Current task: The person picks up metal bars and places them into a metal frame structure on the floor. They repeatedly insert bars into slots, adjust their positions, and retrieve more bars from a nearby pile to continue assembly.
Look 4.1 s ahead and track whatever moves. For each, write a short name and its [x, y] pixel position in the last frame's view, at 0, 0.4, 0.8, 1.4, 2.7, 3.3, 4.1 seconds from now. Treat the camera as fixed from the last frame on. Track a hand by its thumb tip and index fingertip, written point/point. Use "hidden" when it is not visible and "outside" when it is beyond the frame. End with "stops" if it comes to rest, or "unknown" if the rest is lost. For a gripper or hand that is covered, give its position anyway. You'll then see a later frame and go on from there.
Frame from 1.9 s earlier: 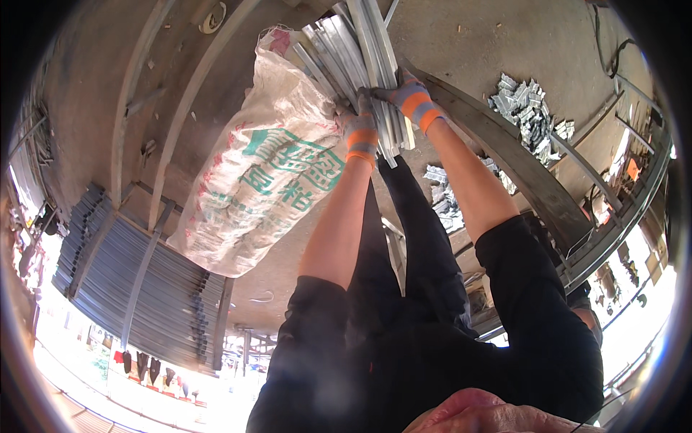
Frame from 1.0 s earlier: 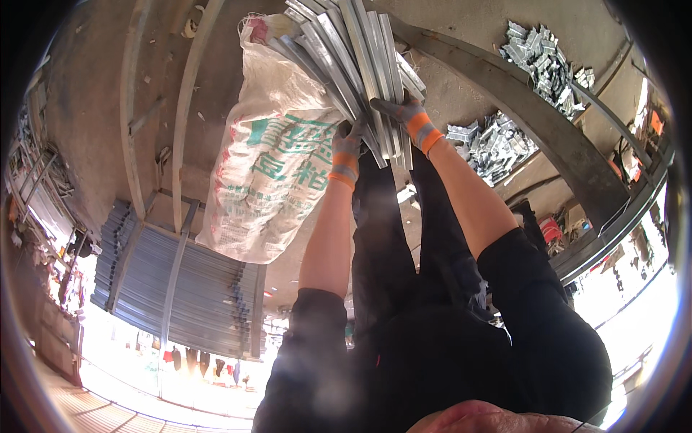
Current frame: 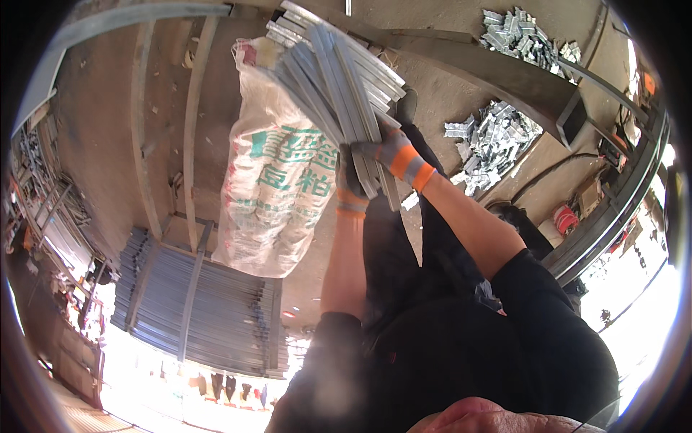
bundle of short metal bars: [341, 106] [257, 154] hidden hidden hidden hidden hidden
left hand: [355, 151]/[356, 139] [331, 253]/[325, 219] unknown
right hand: [354, 149]/[363, 120] [338, 273]/[339, 188] unknown

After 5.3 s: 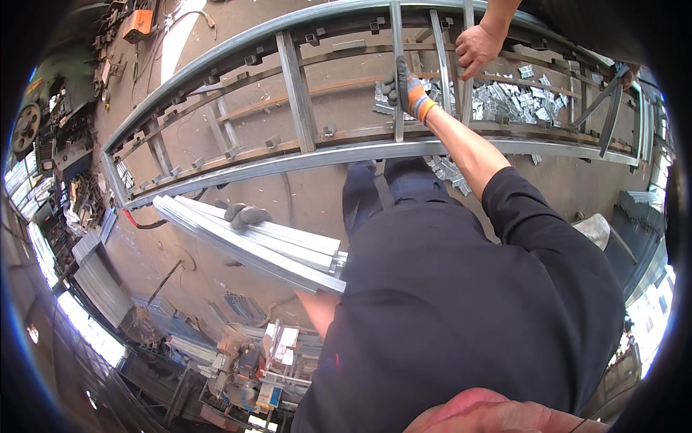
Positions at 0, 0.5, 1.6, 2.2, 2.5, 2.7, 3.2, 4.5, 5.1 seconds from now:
bundle of short metal bars: [251, 242] [214, 227] [212, 197] [212, 188] [213, 187] [213, 191] [209, 191] [206, 179] [215, 170]
left hand: [283, 317]/[276, 279] [213, 272]/[214, 231] [184, 212]/[195, 157] [183, 209]/[195, 146] [182, 202]/[196, 158] [183, 206]/[199, 160] [181, 210]/[193, 158] [179, 198]/[194, 136] [186, 189]/[204, 139]
right hand: [400, 56]/[386, 82] [410, 56]/[398, 77] [398, 68]/[394, 88] [396, 66]/[394, 85] [404, 53]/[402, 66] [379, 64]/[393, 67] [383, 68]/[391, 71] [380, 66]/[388, 70] [387, 61]/[400, 47]

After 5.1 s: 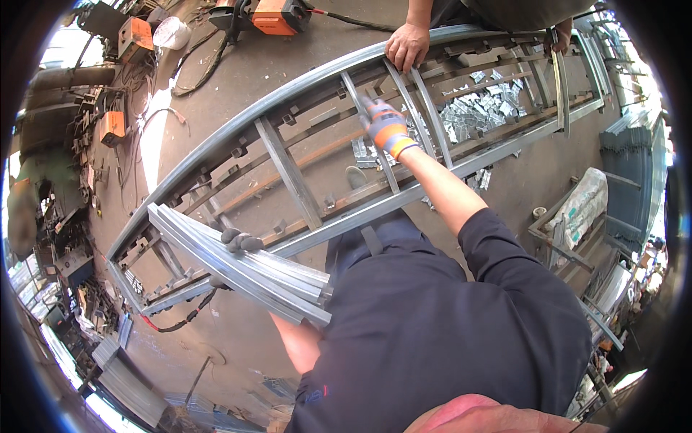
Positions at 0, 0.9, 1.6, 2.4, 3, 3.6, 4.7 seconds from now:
bundle of short metal bars: [238, 265] [246, 276] [248, 281] [246, 268] [247, 252] [244, 258] [255, 244]
left hand: [215, 289]/[219, 238] [221, 301]/[221, 247] [226, 304]/[222, 245] [224, 295]/[226, 241] [221, 271]/[229, 219] [218, 278]/[220, 217] [227, 268]/[239, 202]
right hand: [359, 120]/[366, 102] [357, 123]/[360, 129] [358, 131]/[360, 131] [358, 134]/[367, 125] [364, 154]/[374, 140] [432, 115]/[440, 106] [399, 115]/[424, 89]

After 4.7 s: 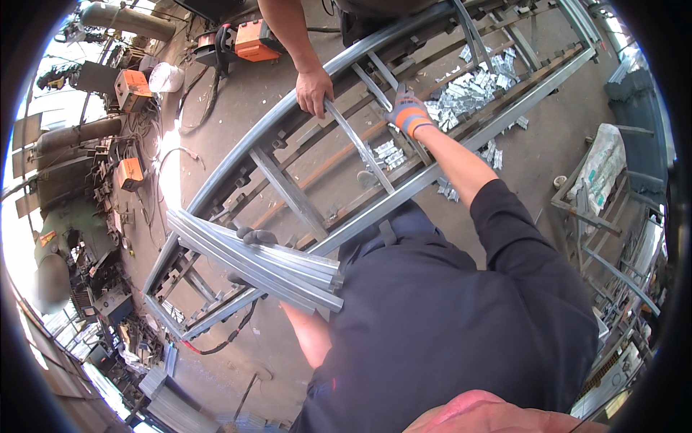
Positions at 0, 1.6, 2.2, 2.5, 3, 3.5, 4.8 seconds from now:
bundle of short metal bars: [254, 263] [292, 203] [294, 204] [295, 202] [291, 212] [291, 211] [311, 362]
short square metal bar: hidden hidden [315, 214] [320, 209] [354, 193] [389, 222] [422, 266]
left hand: [233, 285]/[236, 230] [281, 220]/[304, 194] [282, 213]/[302, 193] [283, 213]/[302, 190] [279, 222]/[295, 187] [279, 220]/[295, 186] [295, 367]/[295, 350]
right hand: [384, 115]/[403, 84] [376, 229]/[374, 201] [318, 239]/[327, 216] [328, 229]/[330, 209] [384, 234]/[387, 213] [410, 260]/[416, 238] [448, 288]/[449, 274]

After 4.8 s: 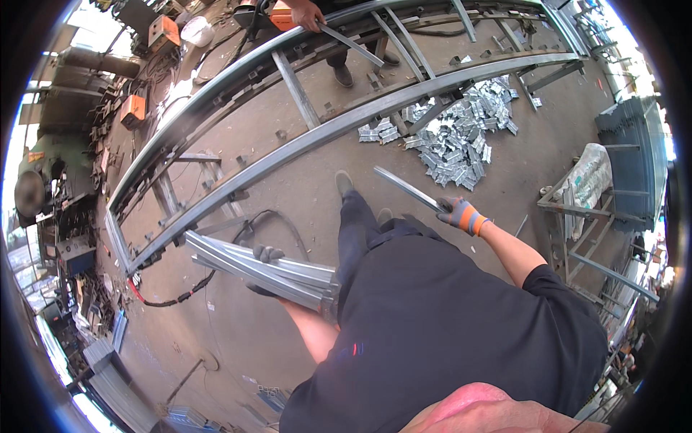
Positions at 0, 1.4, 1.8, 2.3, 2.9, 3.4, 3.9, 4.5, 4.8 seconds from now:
bundle of short metal bars: [265, 273] [279, 373] [284, 376] [288, 379] [290, 381] [289, 375] stops
short square metal bar: [411, 191] [405, 269] [411, 270] [415, 275] stops
left hand: [243, 273]/[250, 249] [277, 388]/[261, 358] [281, 390]/[266, 360] [287, 395]/[271, 363] [290, 395]/[274, 364] [286, 389]/[273, 357] stops
right hand: [439, 217]/[439, 206] [417, 281]/[422, 281] [424, 282]/[427, 285] [424, 286]/[429, 287] [424, 289]/[430, 290] [422, 291]/[430, 291] [422, 285]/[429, 288] [422, 286]/[429, 287] [426, 288]/[429, 288]

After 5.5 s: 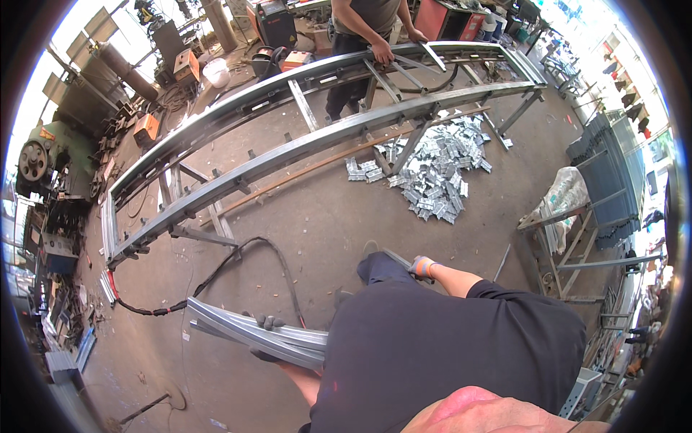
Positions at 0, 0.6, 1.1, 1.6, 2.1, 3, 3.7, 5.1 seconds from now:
bundle of short metal bars: [257, 334] [264, 271] [256, 196] [249, 143] [261, 144] [262, 137] stops
short square metal bar: [404, 263] [416, 228] [423, 227] hidden hidden hidden hidden hidden
left hand: [249, 340]/[244, 313] [254, 269]/[254, 249] [243, 196]/[249, 175] [237, 144]/[248, 131] [254, 141]/[261, 136] [251, 137]/[265, 128] [255, 137]/[270, 130] [254, 137]/[270, 131]
right hand: [419, 277]/[412, 275] [429, 240]/[425, 239] [425, 235]/[426, 237] [416, 229]/[420, 229] stops

